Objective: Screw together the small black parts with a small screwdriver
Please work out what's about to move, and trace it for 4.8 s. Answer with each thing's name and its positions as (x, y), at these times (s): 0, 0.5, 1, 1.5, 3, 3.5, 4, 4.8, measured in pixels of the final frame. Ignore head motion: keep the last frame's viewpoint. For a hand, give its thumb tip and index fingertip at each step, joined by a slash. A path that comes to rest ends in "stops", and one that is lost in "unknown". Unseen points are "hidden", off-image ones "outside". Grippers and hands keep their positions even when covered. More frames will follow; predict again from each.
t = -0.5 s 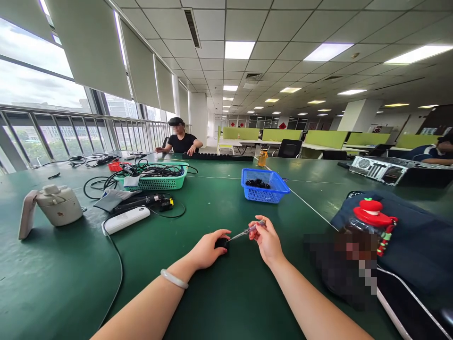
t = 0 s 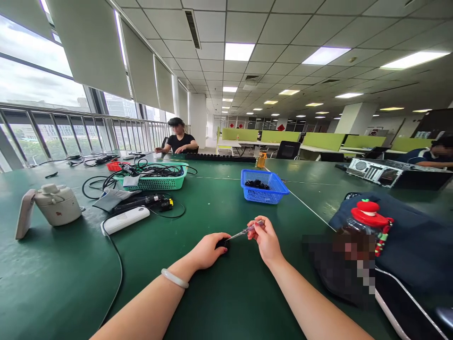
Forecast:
small clear-handled screwdriver: (247, 230) (244, 232) (244, 233) (246, 232) (243, 236) (240, 236) (234, 248) (239, 244)
right hand: (254, 223)/(256, 222) (250, 222)/(252, 222) (250, 222)/(251, 221) (251, 222)/(253, 222) (249, 224)/(249, 226) (246, 228)/(245, 232) (234, 244)/(235, 252) (242, 239)/(240, 245)

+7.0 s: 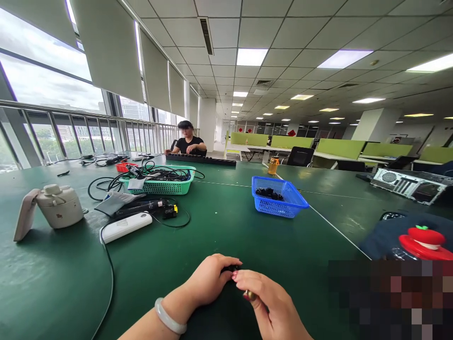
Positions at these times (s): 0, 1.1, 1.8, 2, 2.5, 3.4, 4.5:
small clear-handled screwdriver: (245, 288) (230, 301) (258, 269) (254, 272) (245, 274) (232, 288) (231, 294)
right hand: (252, 290)/(235, 288) (234, 312)/(222, 324) (270, 266)/(261, 261) (264, 276)/(253, 269) (260, 283)/(243, 278) (226, 308)/(214, 321) outside/(211, 329)

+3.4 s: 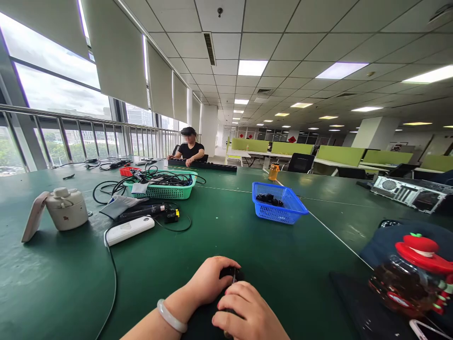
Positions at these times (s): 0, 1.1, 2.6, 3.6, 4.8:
small clear-handled screwdriver: (233, 291) (231, 297) (251, 292) (261, 272) (266, 254)
left hand: (228, 279)/(241, 269) (231, 281)/(242, 269) (233, 280)/(240, 261) (237, 289)/(242, 268) (228, 261)/(228, 254)
right hand: (226, 311)/(215, 323) outside/(212, 331) (245, 293)/(242, 308) (263, 268)/(258, 270) (269, 253)/(265, 253)

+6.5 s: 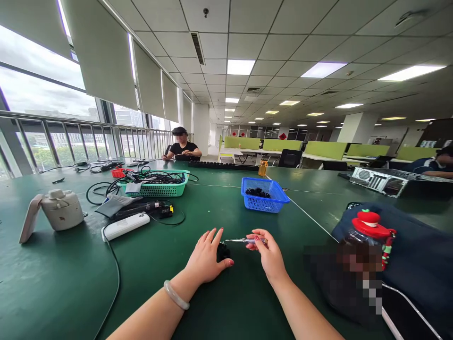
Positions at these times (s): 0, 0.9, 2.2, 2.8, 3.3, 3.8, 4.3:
small clear-handled screwdriver: (246, 241) (247, 248) (244, 255) stops
small black plastic housing: (223, 253) (201, 246) (148, 231) stops
tiny black plastic insert: (222, 245) hidden (140, 224) (144, 221) stops
left hand: (231, 262)/(221, 230) (205, 249)/(207, 244) (149, 220)/(147, 223) (143, 223)/(146, 217) (141, 222)/(144, 220) (145, 221)/(149, 219) (144, 221)/(146, 215)

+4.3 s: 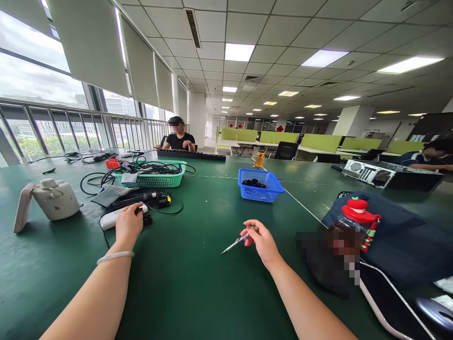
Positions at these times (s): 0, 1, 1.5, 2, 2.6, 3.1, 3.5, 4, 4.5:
tiny black plastic insert: (139, 210) (138, 212) hidden hidden hidden hidden (149, 214) hidden hidden
left hand: (141, 210)/(143, 204) (141, 211)/(141, 206) (141, 213)/(144, 206) (140, 218)/(149, 208) (140, 217)/(149, 208) (148, 216)/(149, 209) (152, 215)/(149, 212) (151, 221)/(139, 212) (135, 221)/(140, 206)

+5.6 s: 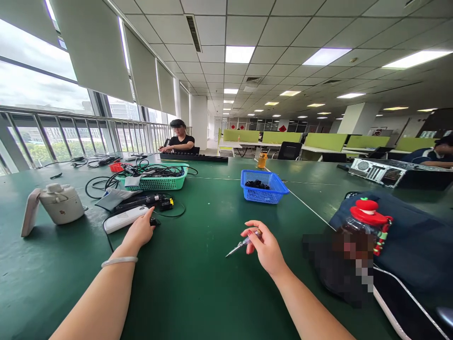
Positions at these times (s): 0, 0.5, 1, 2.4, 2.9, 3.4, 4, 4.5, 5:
small clear-handled screwdriver: (244, 243) hidden hidden (232, 254) (233, 253) (238, 254) (232, 265) (234, 264) (231, 267)
small black plastic housing: (154, 223) (153, 220) (153, 224) hidden (228, 246) (229, 240) stops
left hand: (152, 224)/(152, 207) (153, 221)/(150, 209) (150, 220)/(144, 210) (238, 255)/(242, 242) (238, 253)/(242, 246) (231, 247)/(237, 236) (228, 243)/(236, 235) (226, 245)/(236, 236) (225, 246)/(236, 236)

